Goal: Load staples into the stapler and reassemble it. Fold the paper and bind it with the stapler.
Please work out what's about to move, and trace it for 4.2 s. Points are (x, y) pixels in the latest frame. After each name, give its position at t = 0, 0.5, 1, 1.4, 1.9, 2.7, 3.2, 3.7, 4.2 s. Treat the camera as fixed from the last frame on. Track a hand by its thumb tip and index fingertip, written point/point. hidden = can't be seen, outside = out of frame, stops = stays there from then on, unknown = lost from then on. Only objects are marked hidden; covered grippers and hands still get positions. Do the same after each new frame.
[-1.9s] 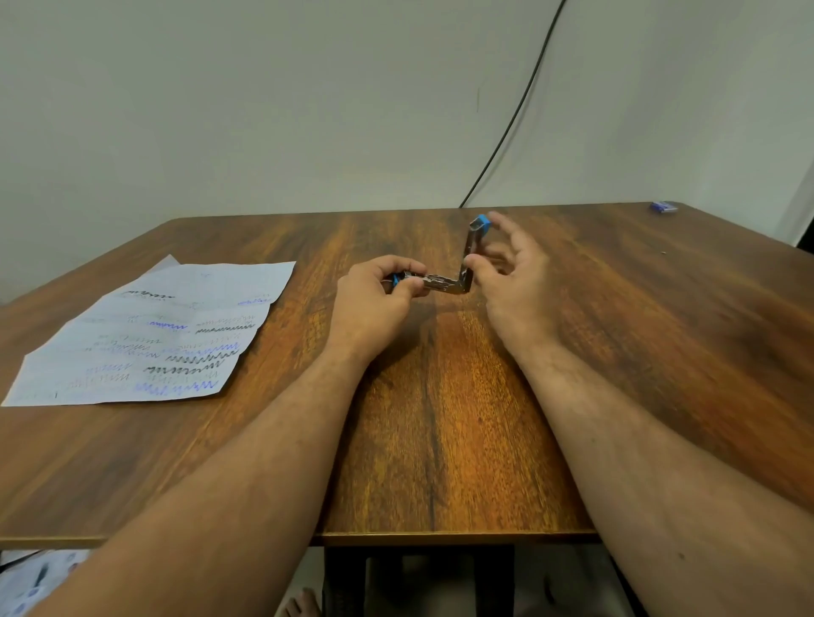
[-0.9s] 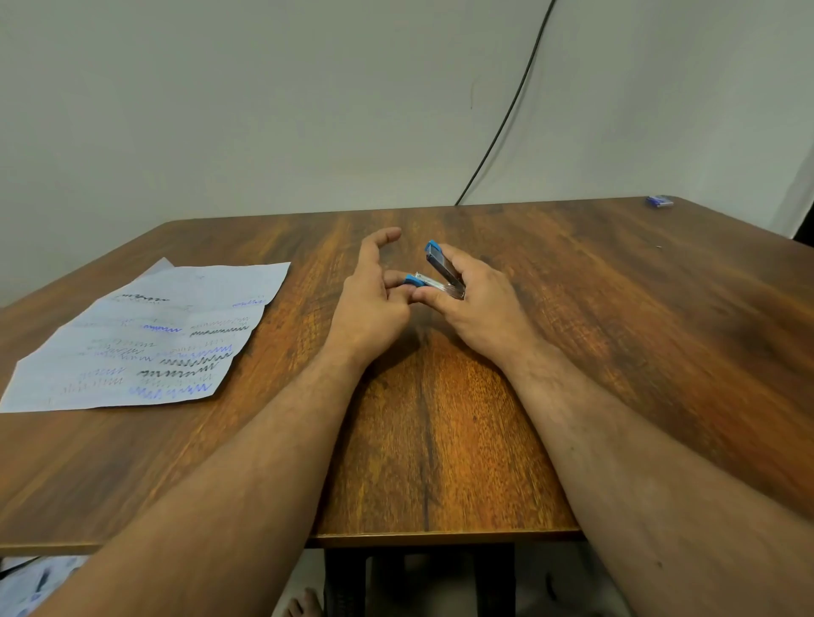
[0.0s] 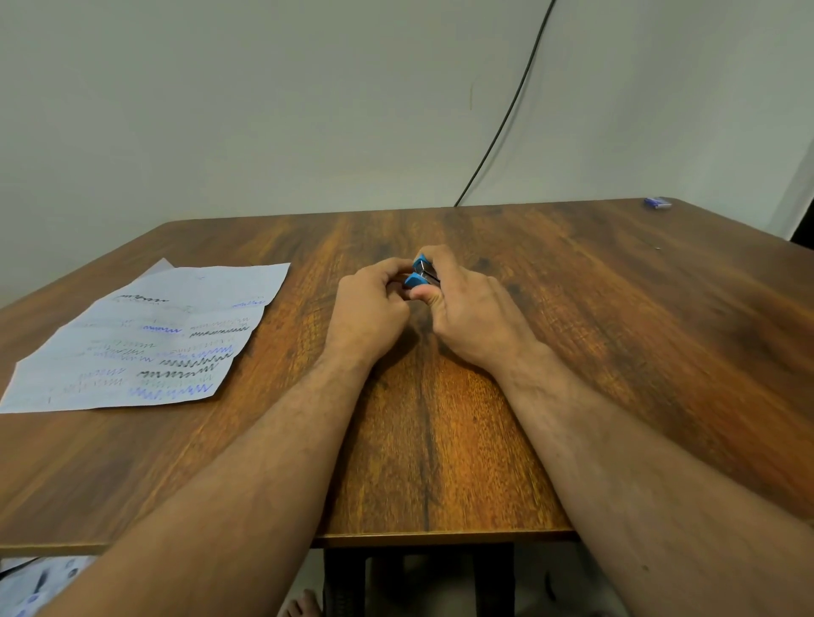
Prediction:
blue and silver stapler: (427, 275) (432, 286) (434, 310) (433, 315) (439, 312) stops
white paper with scribbles: (155, 333) (155, 333) (155, 333) (155, 333) (155, 333) (173, 324) (233, 336) (393, 308) (403, 316)
left hand: (393, 289)/(415, 260) (380, 291)/(399, 258) (374, 287)/(383, 263) (339, 304)/(340, 267) (234, 306)/(235, 288) (224, 317)/(175, 306) (221, 296)/(172, 282) (300, 267)/(294, 218) (379, 270)/(378, 221)
right hand: (411, 284)/(418, 253) (427, 301)/(424, 262) (418, 310)/(416, 285) (407, 311)/(403, 307) (313, 317)/(306, 311) (247, 296)/(267, 272) (322, 298)/(308, 267) (467, 272)/(471, 240) (449, 266)/(450, 257)

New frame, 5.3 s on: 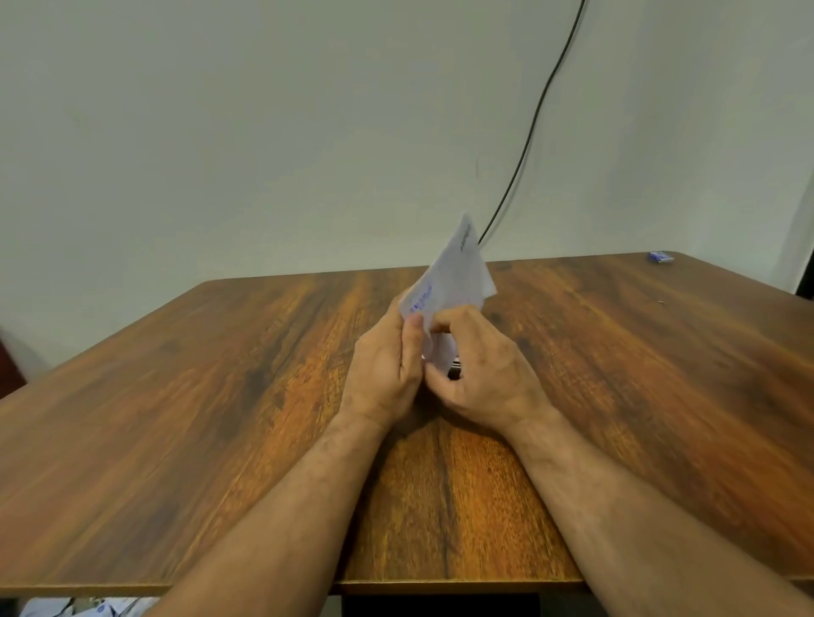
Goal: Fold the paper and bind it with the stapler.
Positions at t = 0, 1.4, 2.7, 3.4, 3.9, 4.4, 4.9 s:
white paper with scribbles: (448, 286) (438, 364) (436, 375) (429, 376) (435, 383) stops
left hand: (415, 309)/(424, 323) (393, 326)/(397, 329) (378, 329)/(382, 335) (371, 325)/(384, 332) (377, 322)/(397, 336) (375, 334)/(388, 343) (371, 330)/(383, 337)
right hand: (419, 357)/(431, 327) (483, 318)/(476, 325) (474, 347)/(484, 306) (466, 339)/(462, 307) (396, 314)/(392, 320) (393, 317)/(390, 328) (395, 326)/(401, 328)

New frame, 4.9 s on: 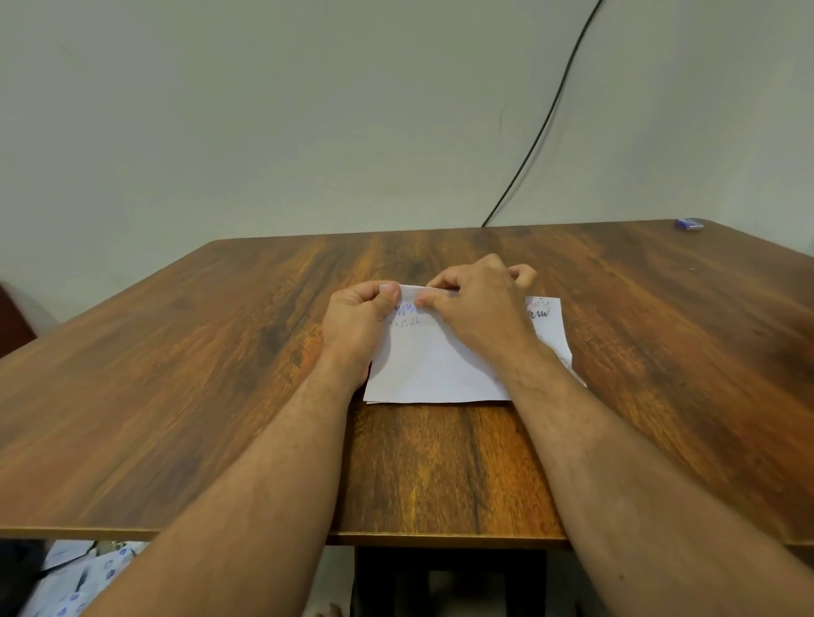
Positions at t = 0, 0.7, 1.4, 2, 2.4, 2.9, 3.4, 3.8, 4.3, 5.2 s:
blue and silver stapler: hidden hidden hidden hidden hidden hidden (475, 329) (475, 329) (475, 329) (456, 289)
white paper with scribbles: (460, 349) (460, 343) (450, 329) (446, 320) (441, 313) (444, 296) (439, 269) (438, 267) (424, 253) (417, 249)
left hand: (395, 288)/(408, 295) (393, 286)/(405, 285) (374, 282)/(387, 280) (365, 279)/(378, 278) (358, 279)/(371, 277) (377, 289)/(352, 276) (382, 297)/(392, 276) (389, 307)/(395, 276) (386, 299)/(384, 268) (382, 300)/(383, 267)
right hand: (422, 283)/(426, 287) (429, 274)/(430, 285) (476, 257)/(476, 269) (491, 246)/(491, 266) (487, 284)/(486, 276) (495, 276)/(500, 269) (503, 275)/(504, 275) (512, 273)/(521, 270) (479, 291)/(474, 299) (445, 304)/(455, 283)

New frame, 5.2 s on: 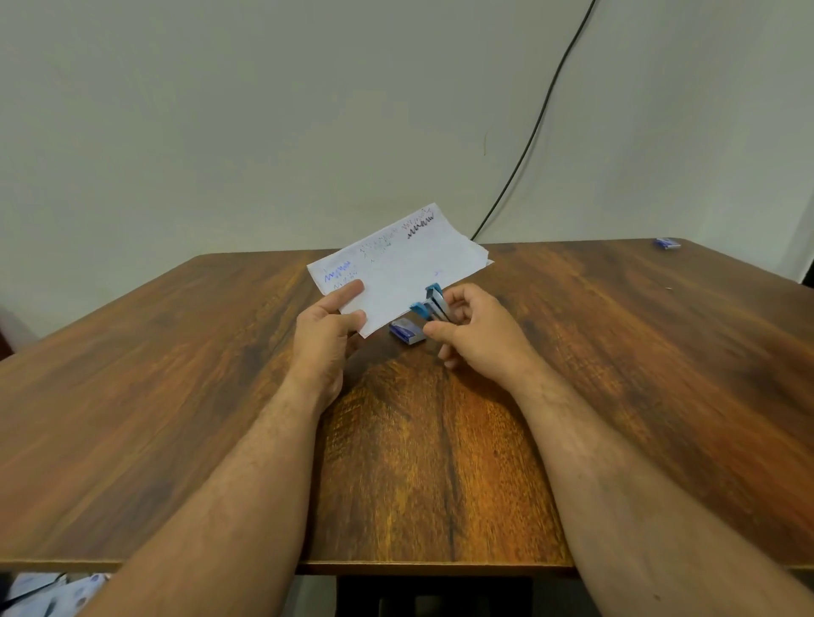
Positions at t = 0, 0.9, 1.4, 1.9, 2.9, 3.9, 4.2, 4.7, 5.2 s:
blue and silver stapler: (438, 308) (428, 348) (428, 342) (429, 343) (439, 335) (456, 331) (456, 331) (457, 331) (482, 314)
white paper with scribbles: (399, 268) (416, 254) (422, 252) (424, 247) (420, 247) (428, 259) (427, 257) (429, 257) (400, 265)
left hand: (364, 318)/(366, 286) (391, 320)/(375, 273) (391, 318)/(380, 265) (389, 316)/(383, 265) (379, 316)/(376, 267) (376, 322)/(381, 272) (375, 323)/(380, 272) (374, 323)/(379, 273) (345, 325)/(352, 275)
right hand: (426, 323)/(437, 302) (409, 305)/(400, 330) (400, 307)/(402, 331) (400, 311)/(401, 335) (409, 303)/(412, 325) (432, 300)/(438, 325) (432, 299)/(437, 321) (434, 299)/(439, 326) (461, 280)/(466, 301)

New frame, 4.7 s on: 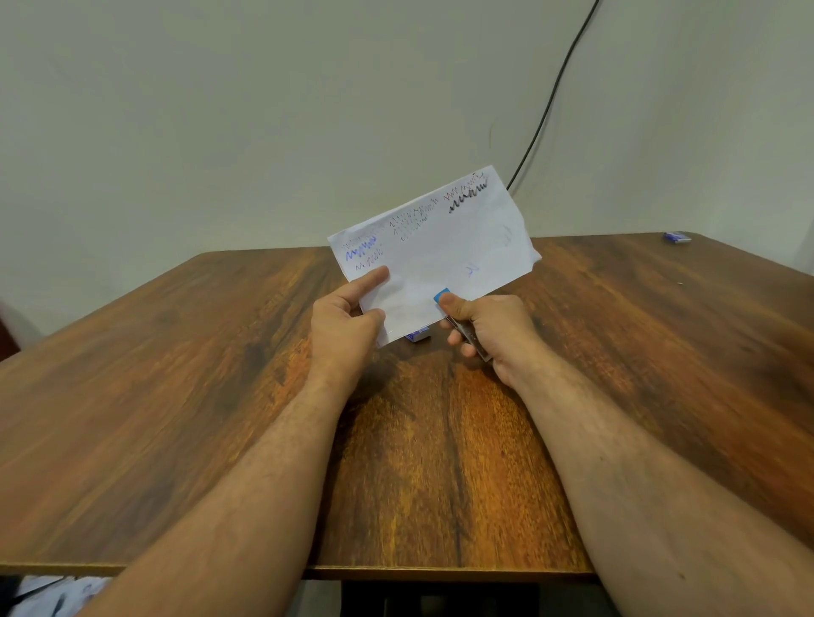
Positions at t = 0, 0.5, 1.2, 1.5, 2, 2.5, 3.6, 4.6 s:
blue and silver stapler: (463, 327) (489, 310) (489, 312) (489, 315) (493, 308) (488, 300) (471, 318) (457, 336)
white paper with scribbles: (434, 252) (405, 260) (403, 264) (404, 266) (405, 261) (406, 269) (332, 315) (296, 351)
left hand: (378, 320)/(383, 268) (349, 322)/(356, 270) (345, 323)/(353, 270) (346, 323)/(354, 271) (351, 321)/(358, 270) (402, 309)/(357, 248) (396, 329)/(398, 308) (393, 321)/(393, 338)
right hand: (440, 295)/(444, 323) (467, 275)/(472, 297) (467, 280)/(475, 299) (465, 284)/(474, 304) (474, 269)/(472, 289) (454, 308)/(466, 303) (444, 300)/(448, 305) (457, 309)/(470, 286)

